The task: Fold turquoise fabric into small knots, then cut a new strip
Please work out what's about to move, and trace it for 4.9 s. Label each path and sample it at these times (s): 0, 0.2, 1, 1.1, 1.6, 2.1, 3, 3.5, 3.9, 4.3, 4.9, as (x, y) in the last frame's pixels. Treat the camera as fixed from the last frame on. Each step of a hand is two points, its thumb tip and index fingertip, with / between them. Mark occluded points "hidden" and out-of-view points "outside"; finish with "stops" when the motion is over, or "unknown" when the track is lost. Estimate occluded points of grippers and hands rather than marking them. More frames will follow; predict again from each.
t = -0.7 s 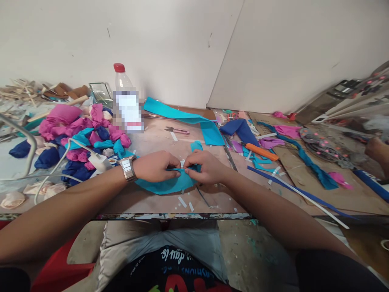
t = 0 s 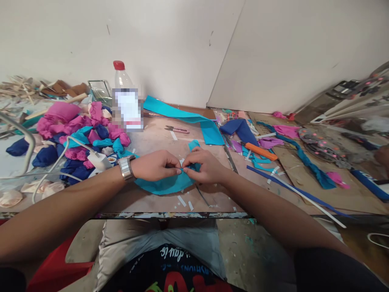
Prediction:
turquoise fabric strip: (173, 182) (173, 182) (172, 180) (172, 180) (169, 176) (172, 176) (180, 171) (178, 173) (177, 174) (176, 170) (176, 174)
left hand: (182, 172)/(172, 178) (182, 171)/(171, 176) (181, 170)/(169, 173) (178, 169)/(172, 175) (181, 163)/(169, 170) (182, 162)/(176, 169) (181, 161)/(178, 163) (182, 162)/(181, 165) (181, 162)/(181, 166) (180, 166)/(179, 166) (181, 165)/(178, 170)
right hand: (185, 169)/(184, 171) (185, 168)/(186, 171) (181, 166)/(182, 167) (181, 166)/(181, 167) (182, 165)/(182, 166) (183, 162)/(183, 164) (185, 160)/(184, 162) (184, 161)/(185, 163) (184, 162)/(185, 163) (184, 163)/(184, 163) (184, 164)/(185, 167)

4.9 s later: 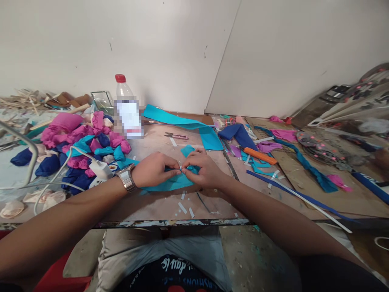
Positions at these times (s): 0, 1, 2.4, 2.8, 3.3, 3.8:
turquoise fabric strip: (176, 181) (174, 180) (174, 166) stops
left hand: (180, 172)/(178, 176) (174, 172)/(175, 176) (165, 159)/(166, 157) (169, 162)/(169, 156) (170, 162)/(172, 159) (171, 159)/(171, 158)
right hand: (183, 171)/(184, 173) (181, 170)/(180, 171) (188, 159)/(187, 160) stops

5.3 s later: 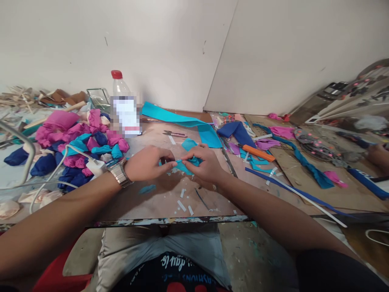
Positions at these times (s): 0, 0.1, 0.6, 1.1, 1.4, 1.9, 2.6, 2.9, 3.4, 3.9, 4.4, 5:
turquoise fabric strip: (180, 166) (178, 165) (175, 173) (172, 179) (172, 177) (172, 176) (177, 171) (178, 172) (178, 173) stops
left hand: (177, 163)/(174, 164) (178, 166)/(177, 164) (176, 163)/(173, 169) (177, 170)/(170, 177) (177, 169)/(174, 175) (180, 165)/(175, 172) (180, 162)/(180, 166) (180, 164)/(178, 166) (181, 166)/(179, 166) (176, 169)/(174, 168) stops
right hand: (183, 160)/(183, 162) (182, 162)/(182, 163) (181, 163)/(183, 163) (180, 169)/(181, 168) (180, 168)/(180, 169) (180, 166)/(181, 168) (181, 162)/(182, 163) stops

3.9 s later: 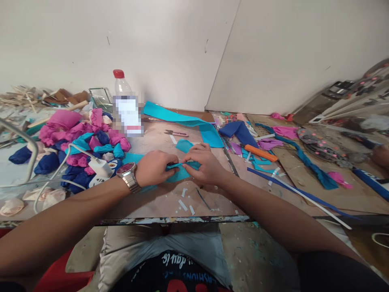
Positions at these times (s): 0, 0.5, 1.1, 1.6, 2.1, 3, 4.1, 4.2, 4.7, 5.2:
turquoise fabric strip: (178, 174) (178, 175) (178, 175) (176, 178) (170, 180) (169, 177) (171, 178) (171, 178) (172, 178) (179, 176)
left hand: (177, 168)/(176, 168) (180, 165)/(180, 168) (177, 165)/(177, 169) (179, 168)/(170, 175) (176, 168)/(175, 174) (170, 164)/(174, 171) (182, 163)/(177, 170) (182, 163)/(176, 170) (182, 163)/(178, 170) (180, 168)/(181, 170)

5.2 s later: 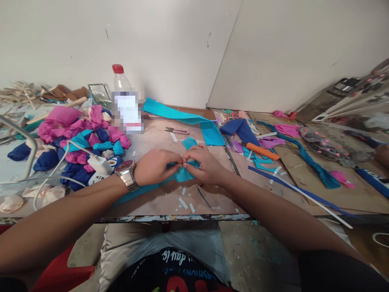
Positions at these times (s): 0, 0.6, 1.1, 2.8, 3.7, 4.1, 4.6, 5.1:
turquoise fabric strip: (179, 174) (183, 174) (176, 179) (166, 181) (182, 172) (183, 176) (179, 172) (175, 177)
left hand: (180, 166)/(181, 168) (182, 166)/(182, 168) (181, 169)/(177, 173) (180, 163)/(170, 172) (180, 165)/(177, 167) (181, 167)/(178, 168) (179, 164)/(178, 166) (177, 166)/(177, 171)

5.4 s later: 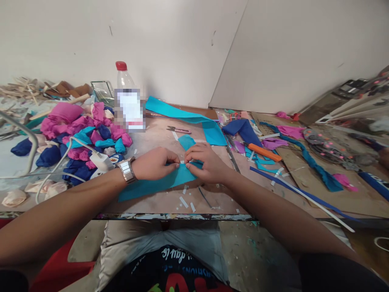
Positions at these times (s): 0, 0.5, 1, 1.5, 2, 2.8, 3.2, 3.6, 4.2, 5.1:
turquoise fabric strip: (175, 177) (170, 181) (168, 181) (168, 180) (168, 179) (181, 170) (182, 169) (183, 170) (182, 170) (178, 163)
left hand: (178, 166)/(176, 172) (175, 169)/(170, 175) (179, 168)/(170, 174) (177, 169)/(175, 174) (182, 165)/(177, 172) (181, 163)/(177, 167) (182, 162)/(179, 165) (180, 163)/(179, 164) (182, 164)/(180, 166) (167, 154)/(172, 153)
right hand: (186, 164)/(187, 167) (182, 167)/(184, 167) (182, 165)/(182, 166) (183, 165)/(183, 166) (183, 164)/(183, 166) (183, 163)/(184, 164) (186, 162)/(186, 164) (186, 163)/(186, 163) (186, 164)/(186, 164) (192, 159)/(193, 161)

